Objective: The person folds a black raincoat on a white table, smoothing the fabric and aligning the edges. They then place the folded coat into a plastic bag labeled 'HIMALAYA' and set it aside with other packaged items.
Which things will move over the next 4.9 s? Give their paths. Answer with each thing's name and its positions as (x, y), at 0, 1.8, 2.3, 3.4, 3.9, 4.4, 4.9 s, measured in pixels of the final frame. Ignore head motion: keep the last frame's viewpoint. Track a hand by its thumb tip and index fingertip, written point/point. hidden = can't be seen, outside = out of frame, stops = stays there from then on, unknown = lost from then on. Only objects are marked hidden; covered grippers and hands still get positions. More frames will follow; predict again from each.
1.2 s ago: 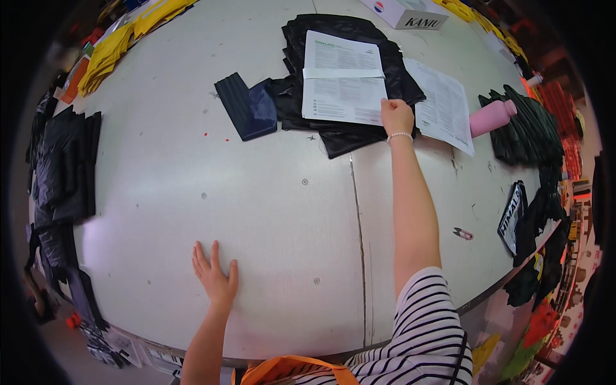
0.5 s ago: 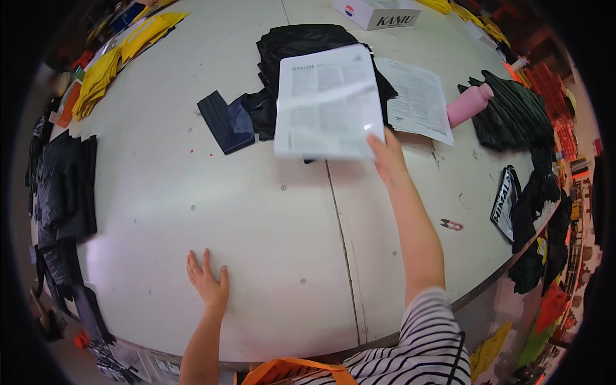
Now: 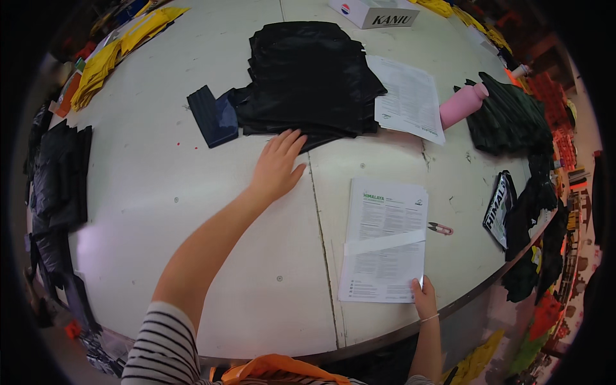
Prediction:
left hand: (298, 166)/(299, 137) (316, 86)/(324, 78) (302, 74)/(314, 64) (306, 78)/(322, 61) (307, 77)/(319, 65) (303, 66)/(326, 55) (298, 65)/(319, 45)
right hand: (413, 281)/(416, 274) (353, 80)/(349, 78) (357, 102)/(354, 98) (361, 65)/(361, 61) (363, 82)/(361, 78) (360, 108)/(358, 102) (353, 85)/(356, 76)

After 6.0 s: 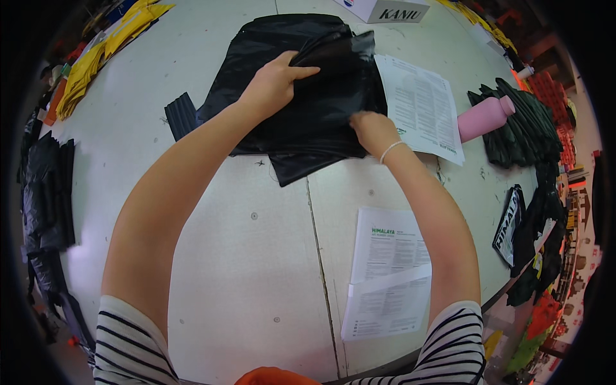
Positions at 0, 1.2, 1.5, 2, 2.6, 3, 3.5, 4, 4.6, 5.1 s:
batch of folded black rainwear: (300, 85) (302, 85) (296, 82) (297, 84) (299, 84) (301, 86) (294, 84) (295, 76) (289, 68) (224, 26)
left hand: (287, 74)/(316, 64) (286, 71)/(313, 66) (305, 85)/(325, 75) (296, 87)/(315, 78) (304, 84)/(326, 74) (297, 73)/(333, 49) (296, 77)/(319, 59) (304, 100)/(322, 93) (299, 88)/(323, 77) outside
right hand: (354, 122)/(355, 119) (344, 126)/(345, 117) (338, 85)/(340, 83) (343, 110)/(346, 108) (346, 112)/(351, 113) (342, 138)/(342, 130) (328, 121)/(332, 110) (345, 94)/(349, 94) (345, 78)/(346, 77) (322, 124)/(324, 108)

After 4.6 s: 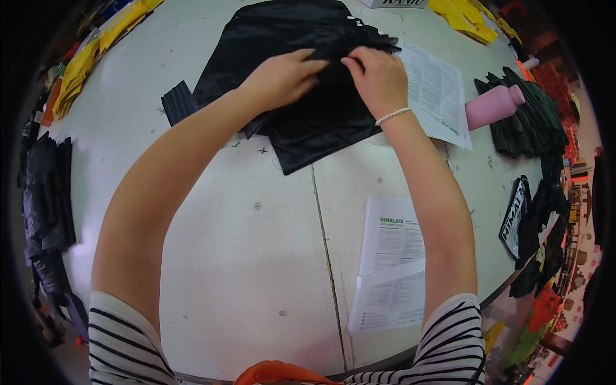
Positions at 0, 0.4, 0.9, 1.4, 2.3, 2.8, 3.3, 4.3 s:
batch of folded black rainwear: (289, 53) (219, 13) (116, 224) (173, 280) (217, 291) stops
folded black rain garment: hidden (283, 102) (283, 102) (290, 107) (160, 336) (184, 320) stops
stack of folded black rainwear: hidden (289, 53) (289, 53) (289, 53) (289, 53) (289, 53) (302, 67) (304, 84)
left hand: (300, 73)/(325, 60) outside (118, 301)/(117, 293) (199, 348)/(203, 342) (176, 339)/(179, 335) (184, 361)/(200, 372) (179, 292)/(190, 294) (315, 79)/(330, 68)
right hand: (349, 61)/(349, 61) (325, 110)/(326, 93) (329, 111)/(330, 94) (315, 125)/(313, 118) (163, 265)/(159, 252) (143, 216)/(141, 205) (315, 79)/(304, 60) (351, 114)/(350, 108)

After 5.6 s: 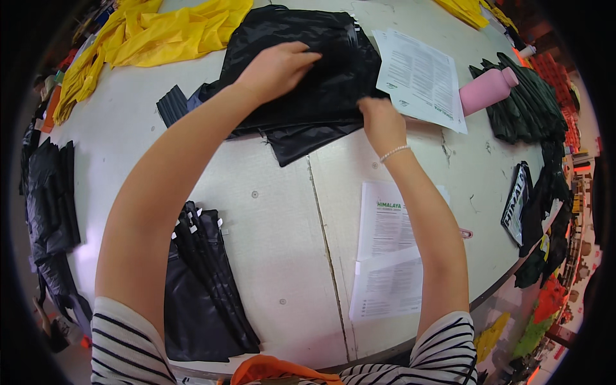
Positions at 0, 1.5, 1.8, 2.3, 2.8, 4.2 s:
stack of folded black rainwear: (306, 75) (301, 72) (296, 61) (296, 61) (295, 61) (66, 236)
left hand: (305, 68)/(322, 55) (289, 51)/(329, 47) (294, 71)/(316, 62) (298, 74)/(307, 68) (298, 81)/(304, 74) unknown
right hand: (363, 106)/(361, 102) (326, 106)/(327, 99) (322, 86)/(322, 80) (322, 85)/(320, 78) (319, 79)/(319, 75) (293, 264)/(287, 251)

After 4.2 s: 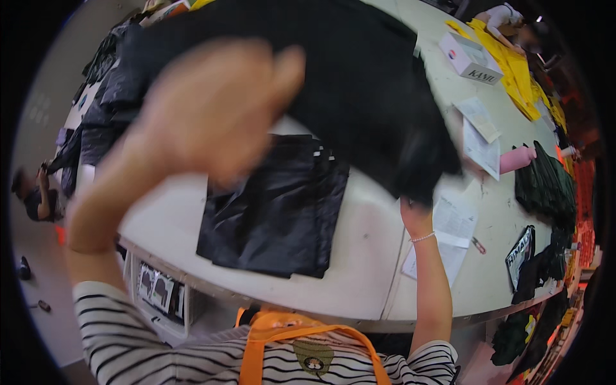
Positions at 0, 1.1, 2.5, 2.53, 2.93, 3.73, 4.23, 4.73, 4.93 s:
banded stack of printed inserts: (450, 236) (450, 236) (439, 236) (439, 238) (420, 257) stops
stack of folded black rainwear: (327, 82) (251, 213) (247, 183) (248, 182) (245, 175) stops
loose HIMALAYA printed inserts: (479, 137) (479, 137) (479, 137) (479, 137) (474, 127) (472, 131) (439, 168) (342, 255) (318, 259)
left hand: (262, 109)/(283, 92) (207, 201)/(201, 191) (241, 147)/(262, 125) (242, 149)/(263, 123) (240, 180)/(231, 162) (236, 180)/(226, 163) (249, 173)/(242, 151) (284, 256)/(288, 244) (265, 278)/(272, 260)
right hand: (402, 189)/(403, 179) (307, 221)/(336, 210) (415, 218)/(417, 216) (421, 214)/(423, 212) (474, 142)/(478, 133) (488, 172)/(486, 152) (460, 236)/(458, 225) (389, 301)/(385, 286) (382, 288)/(383, 272)

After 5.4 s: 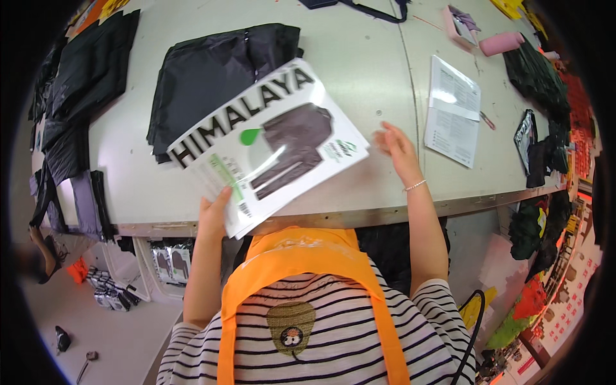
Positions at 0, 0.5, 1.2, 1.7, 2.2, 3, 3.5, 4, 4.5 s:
loose HIMALAYA printed inserts: (269, 149) (267, 144) (299, 145) (319, 161) (511, 20) (458, 28) (458, 27) (458, 27) hidden
long navy fabric strip: (361, 7) (361, 7) (361, 7) (361, 7) (361, 7) (361, 7) (361, 7) (329, 130) (339, 252)
left hand: (229, 189)/(228, 178) (231, 195)/(226, 185) (248, 185)/(250, 173) (252, 189)/(257, 176) (267, 193)/(248, 173) (267, 200)/(255, 181) (272, 197)/(260, 176) (310, 155)/(311, 155) (286, 271)/(284, 266)
right hand: (382, 135)/(382, 126) (457, 156)/(469, 159) (384, 131)/(379, 118) (400, 156)/(386, 136) (514, 51)/(518, 37) (471, 77)/(475, 61) (380, 23)/(387, 16) (334, 217)/(330, 199) (321, 273)/(321, 258)

